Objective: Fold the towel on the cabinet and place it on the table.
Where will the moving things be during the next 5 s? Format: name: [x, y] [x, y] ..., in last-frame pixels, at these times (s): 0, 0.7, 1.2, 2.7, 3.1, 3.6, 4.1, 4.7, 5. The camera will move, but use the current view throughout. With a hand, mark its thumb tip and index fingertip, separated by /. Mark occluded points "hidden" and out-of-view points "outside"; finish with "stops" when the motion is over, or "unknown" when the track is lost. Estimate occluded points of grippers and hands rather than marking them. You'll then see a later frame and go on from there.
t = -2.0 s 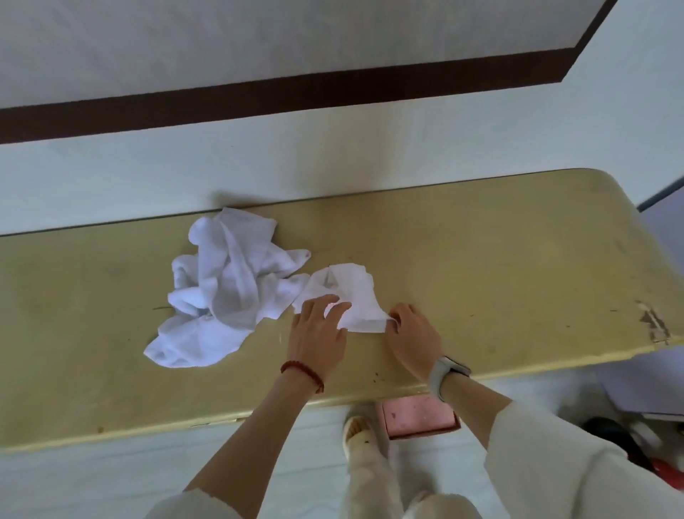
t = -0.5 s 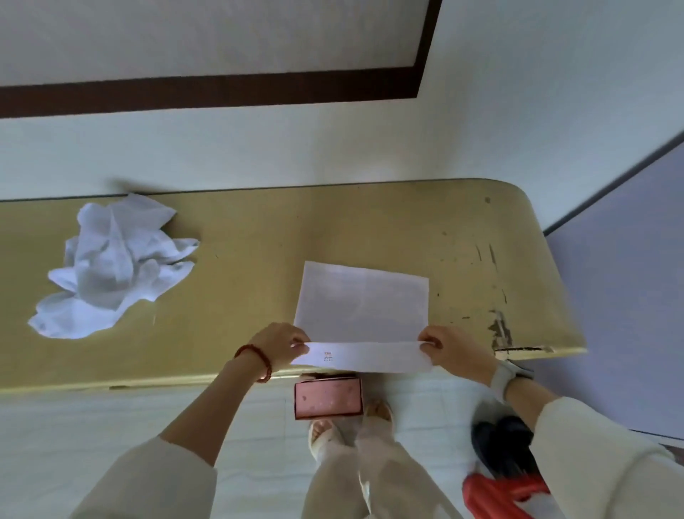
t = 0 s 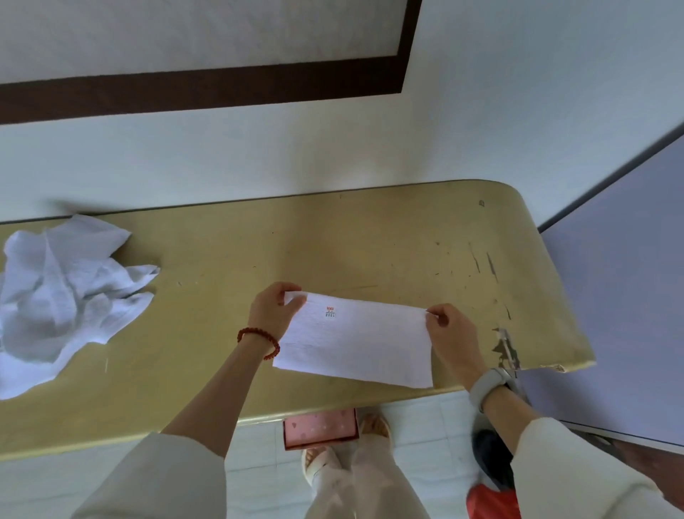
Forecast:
white towel with small label: [358, 340] [360, 330] [356, 330] [343, 328] [310, 323] [309, 341] [297, 342] [306, 313] [305, 306]
left hand: [302, 295]/[300, 289] [291, 294]/[296, 294] [291, 291]/[294, 290] [311, 342]/[312, 340] [308, 382]/[308, 374] [298, 403]/[303, 409] [288, 371]/[293, 361] [271, 301]/[275, 308] [269, 292]/[270, 306]
right hand: [432, 313]/[426, 312] [427, 304]/[420, 303] [425, 303]/[420, 303] [407, 344]/[400, 337] [371, 382]/[364, 374] [377, 408]/[367, 397] [360, 382]/[359, 373] [332, 279]/[336, 282] [327, 270]/[331, 275]

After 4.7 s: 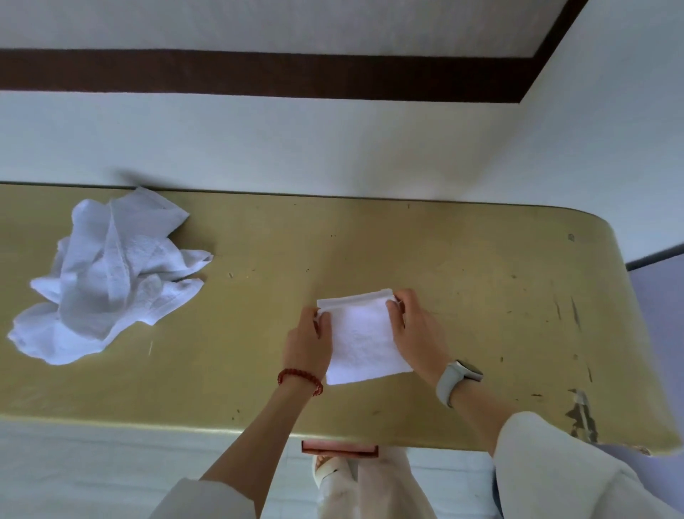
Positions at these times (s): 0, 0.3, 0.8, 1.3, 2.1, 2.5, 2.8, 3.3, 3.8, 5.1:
white towel with small label: [361, 336] [359, 334] [356, 333] [352, 327] [363, 328] [360, 329] [361, 326] [213, 397] outside hidden
left hand: [321, 312]/[323, 319] [319, 301]/[318, 316] [314, 298]/[312, 309] [326, 329]/[330, 309] [343, 331]/[326, 309] [345, 332]/[327, 311] [344, 336]/[330, 317] [173, 443]/[178, 413] outside unknown
right hand: [391, 300]/[393, 302] [384, 287]/[387, 293] [386, 281]/[391, 290] [376, 321]/[363, 297] [392, 311]/[395, 301] [387, 307]/[393, 307] [384, 305]/[394, 313] [187, 390]/[173, 394] outside unknown

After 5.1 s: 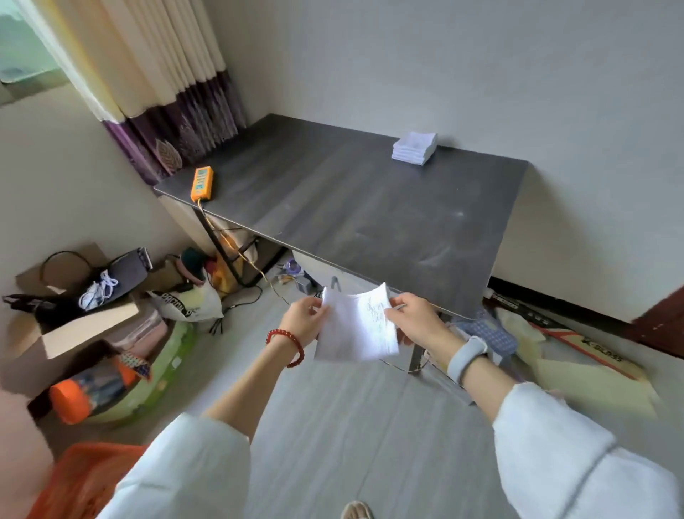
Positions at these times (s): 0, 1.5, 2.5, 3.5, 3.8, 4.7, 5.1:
white towel with small label: [356, 324] [418, 133] [418, 151] [401, 128] [401, 128] hidden hidden
left hand: [326, 305]/[328, 311] [402, 116]/[404, 118] [411, 137]/[412, 129] [427, 99]/[437, 96] [627, 185]/[648, 184] unknown
right hand: [387, 313]/[384, 310] [432, 121]/[430, 121] [424, 135]/[432, 138] [477, 118]/[475, 118] outside unknown

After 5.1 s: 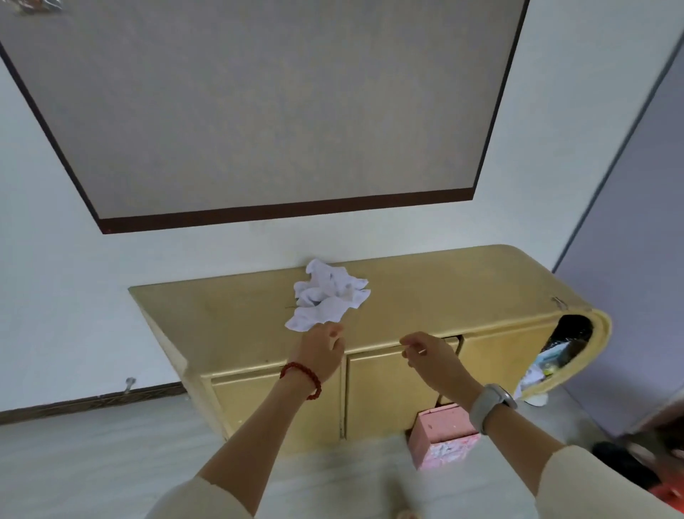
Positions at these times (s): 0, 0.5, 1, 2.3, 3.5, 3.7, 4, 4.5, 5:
white towel: hidden [332, 272] [338, 265] [429, 254] [426, 292] stops
left hand: [339, 336]/[341, 328] [328, 309]/[329, 305] [342, 274]/[339, 267] [405, 266]/[408, 268] [393, 276]/[394, 277] [393, 278]/[388, 277] [405, 278]/[403, 284] [404, 288]/[405, 281] [401, 283]/[404, 282]
right hand: [410, 351]/[397, 345] [355, 302]/[349, 288] [351, 256]/[347, 260] [474, 272]/[469, 272] [458, 285]/[457, 286] [458, 286]/[459, 283] [433, 282]/[431, 283] stops

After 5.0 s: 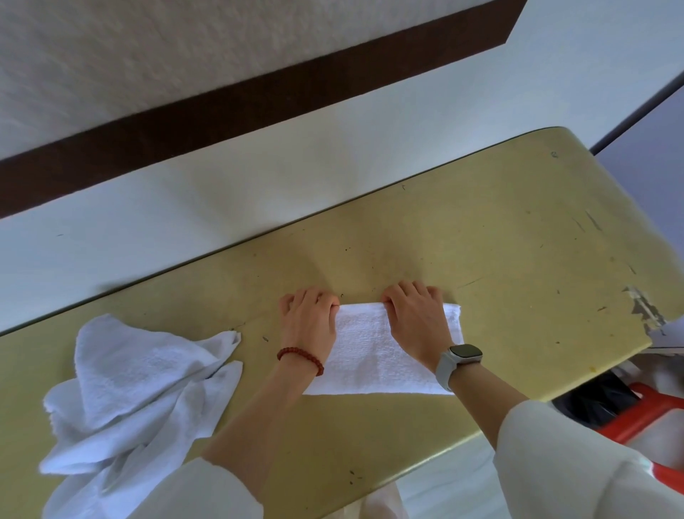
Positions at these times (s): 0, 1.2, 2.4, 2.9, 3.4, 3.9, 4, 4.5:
white towel: [369, 349] [380, 346] [348, 340] [363, 378] [357, 349] [353, 343] [352, 342] [348, 340]
left hand: [325, 313]/[332, 316] [361, 379]/[360, 368] [336, 422]/[343, 407] [337, 389]/[338, 403] [308, 320]/[311, 350] [307, 307]/[308, 324] [306, 308]/[305, 326] [303, 351]/[300, 346]
right hand: [393, 299]/[389, 305] [447, 332]/[436, 320] [422, 412]/[397, 402] [410, 396]/[418, 413] [382, 305]/[388, 324] [382, 297]/[384, 310] [382, 297]/[386, 308] [371, 350]/[355, 329]

